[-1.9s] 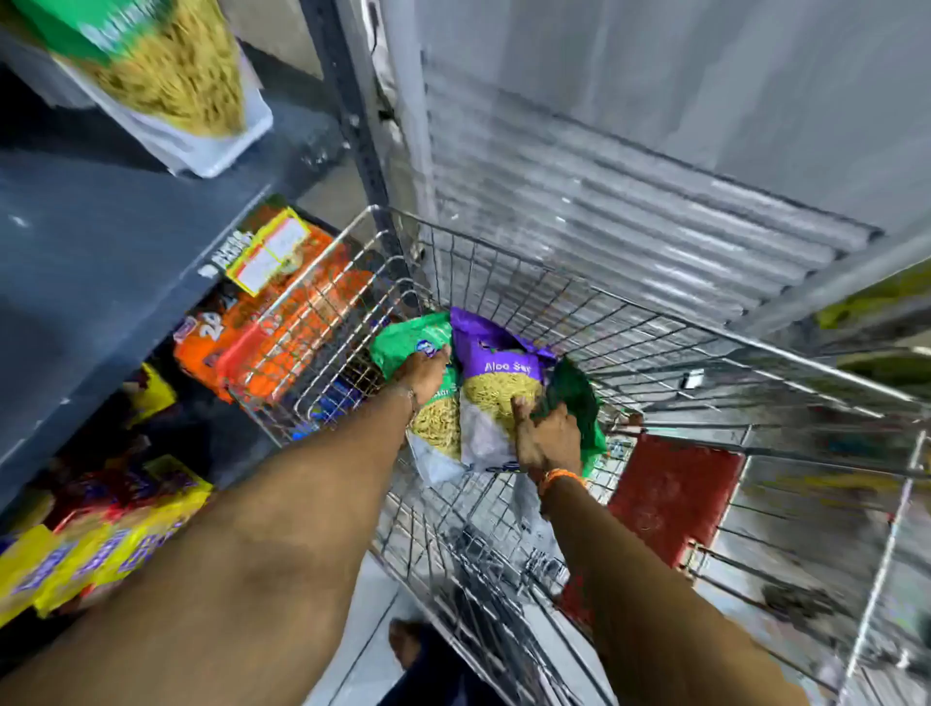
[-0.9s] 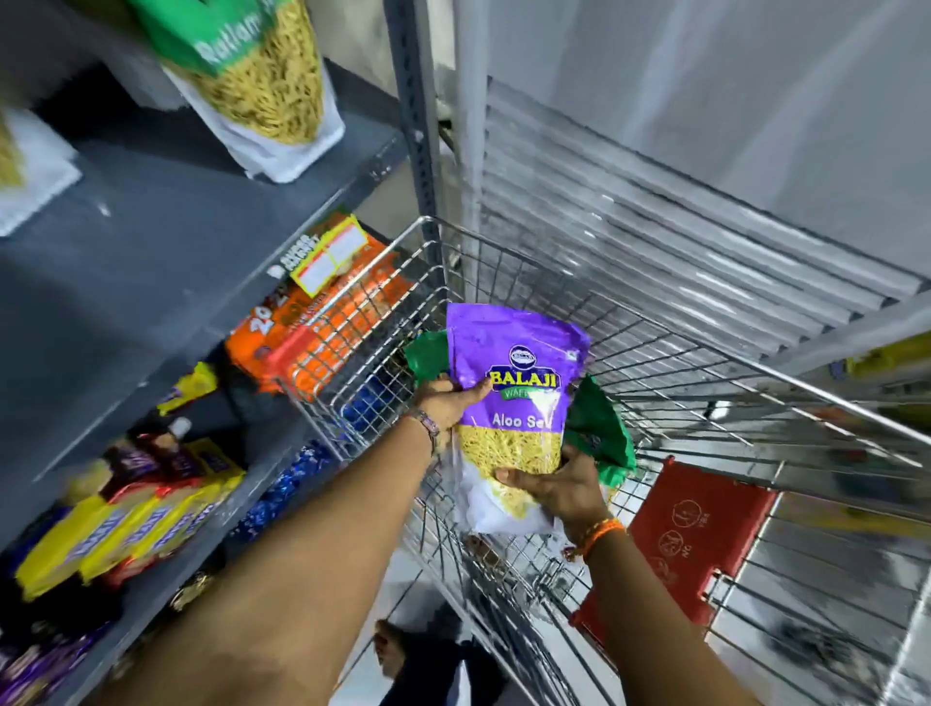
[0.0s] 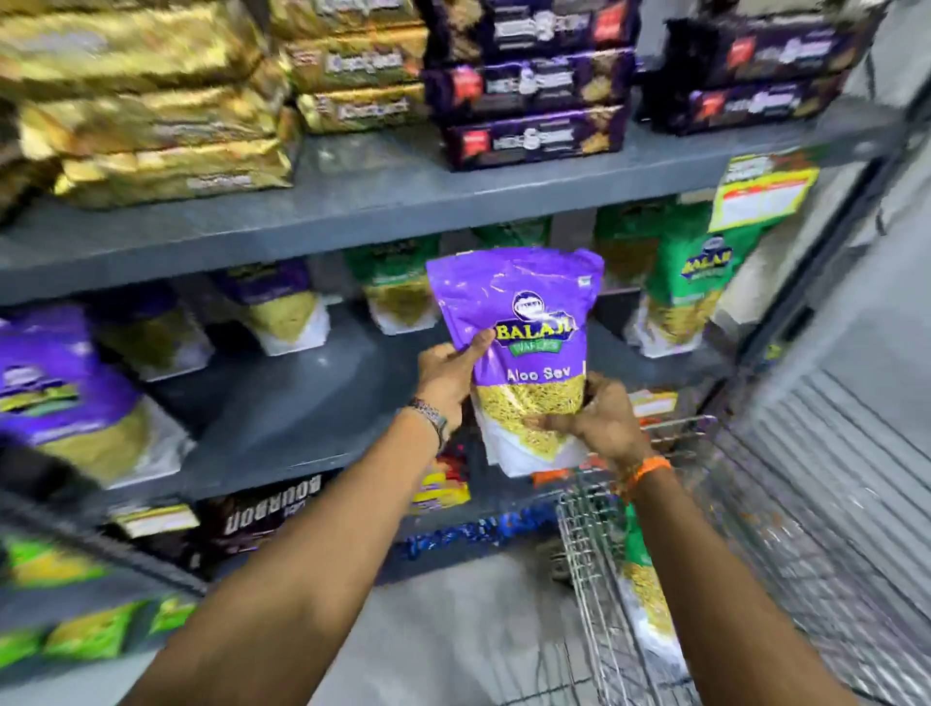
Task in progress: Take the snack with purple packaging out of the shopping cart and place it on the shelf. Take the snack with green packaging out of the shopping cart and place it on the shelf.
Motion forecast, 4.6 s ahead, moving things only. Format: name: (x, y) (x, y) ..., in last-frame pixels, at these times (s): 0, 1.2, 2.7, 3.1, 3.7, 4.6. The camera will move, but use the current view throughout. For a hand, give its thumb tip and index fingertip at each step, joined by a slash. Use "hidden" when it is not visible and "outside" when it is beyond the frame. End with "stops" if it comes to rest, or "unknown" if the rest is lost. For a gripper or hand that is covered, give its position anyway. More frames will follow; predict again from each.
purple Aloo Sev pouch: (524, 361) (217, 350) hidden hidden hidden (341, 371)
green Ratlami Sev pouch: (644, 582) (644, 582) (644, 582) (663, 573) (662, 577) (634, 387)
left hand: (486, 338)/(482, 350) (186, 334)/(188, 353) (678, 476)/(692, 490) (657, 521)/(660, 526) (669, 506)/(641, 521) (631, 337)/(627, 331)
right hand: (521, 426)/(534, 395) (255, 405)/(290, 364) (700, 582)/(713, 572) unknown

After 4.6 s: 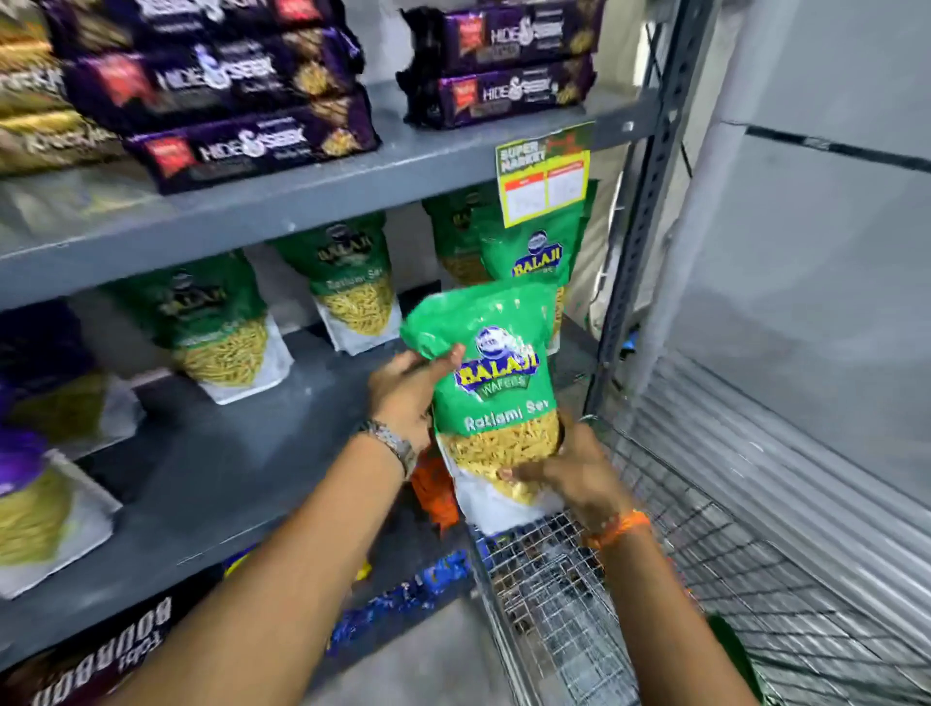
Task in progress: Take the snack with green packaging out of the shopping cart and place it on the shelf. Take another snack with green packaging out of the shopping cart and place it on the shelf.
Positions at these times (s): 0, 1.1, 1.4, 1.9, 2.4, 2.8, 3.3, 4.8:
green Ratlami Sev pouch: (495, 405) (414, 333) (406, 346) stops
green Ratlami Sev pouch: (735, 655) (735, 655) (735, 655) outside (715, 701) (689, 684) (666, 589) (269, 368)
left hand: (459, 354)/(453, 348) (380, 311)/(339, 309) (465, 421)/(437, 409) (644, 627)/(640, 620) outside/(660, 704) outside (605, 665)/(619, 662) (215, 388)/(216, 374)
right hand: (500, 479)/(512, 430) (456, 401)/(490, 354) (629, 529)/(665, 491) outside (733, 685)/(746, 696) (713, 642)/(706, 657) (691, 569)/(661, 567) (319, 382)/(327, 379)

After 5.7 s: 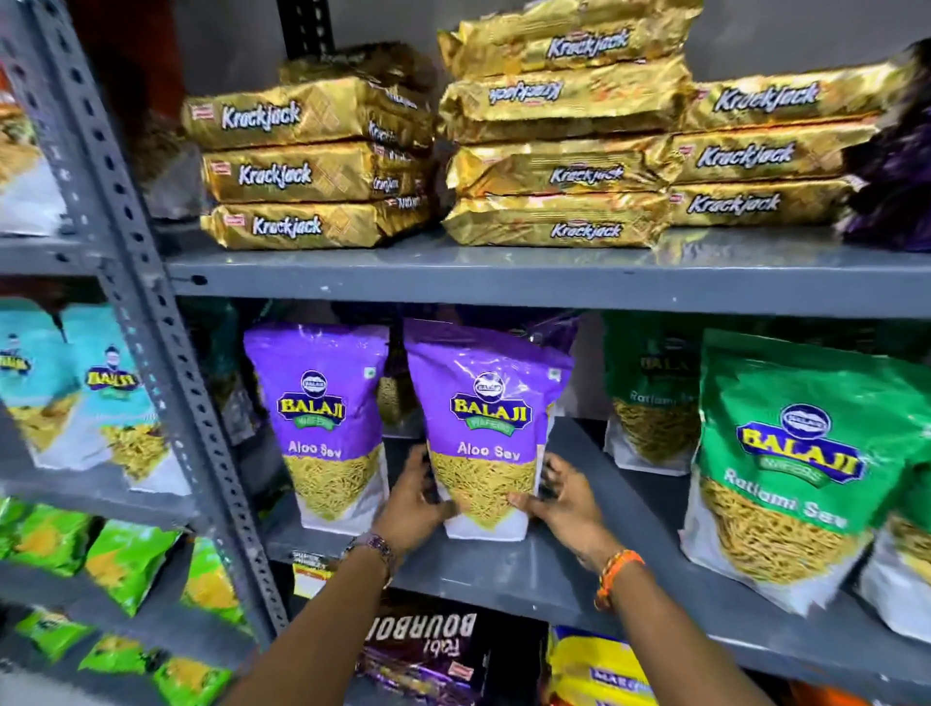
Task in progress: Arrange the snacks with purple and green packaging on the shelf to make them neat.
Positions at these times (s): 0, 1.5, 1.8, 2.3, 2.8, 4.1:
green Ratlami Sev pouch: (902, 553) (902, 553) (902, 553) (902, 553) (902, 553) outside
green Ratlami Sev pouch: (793, 473) (793, 473) (793, 473) (793, 473) (777, 464) (698, 455)
left hand: (470, 513)/(447, 463) (496, 530)/(474, 454) (493, 531)/(477, 455) (501, 533)/(478, 458) (604, 539)/(559, 515) (706, 575)/(675, 491)
right hand: (506, 499)/(517, 461) (573, 365)/(552, 376) (574, 367)/(554, 377) (746, 519)/(825, 525) (751, 553)/(813, 526) (862, 581)/outside

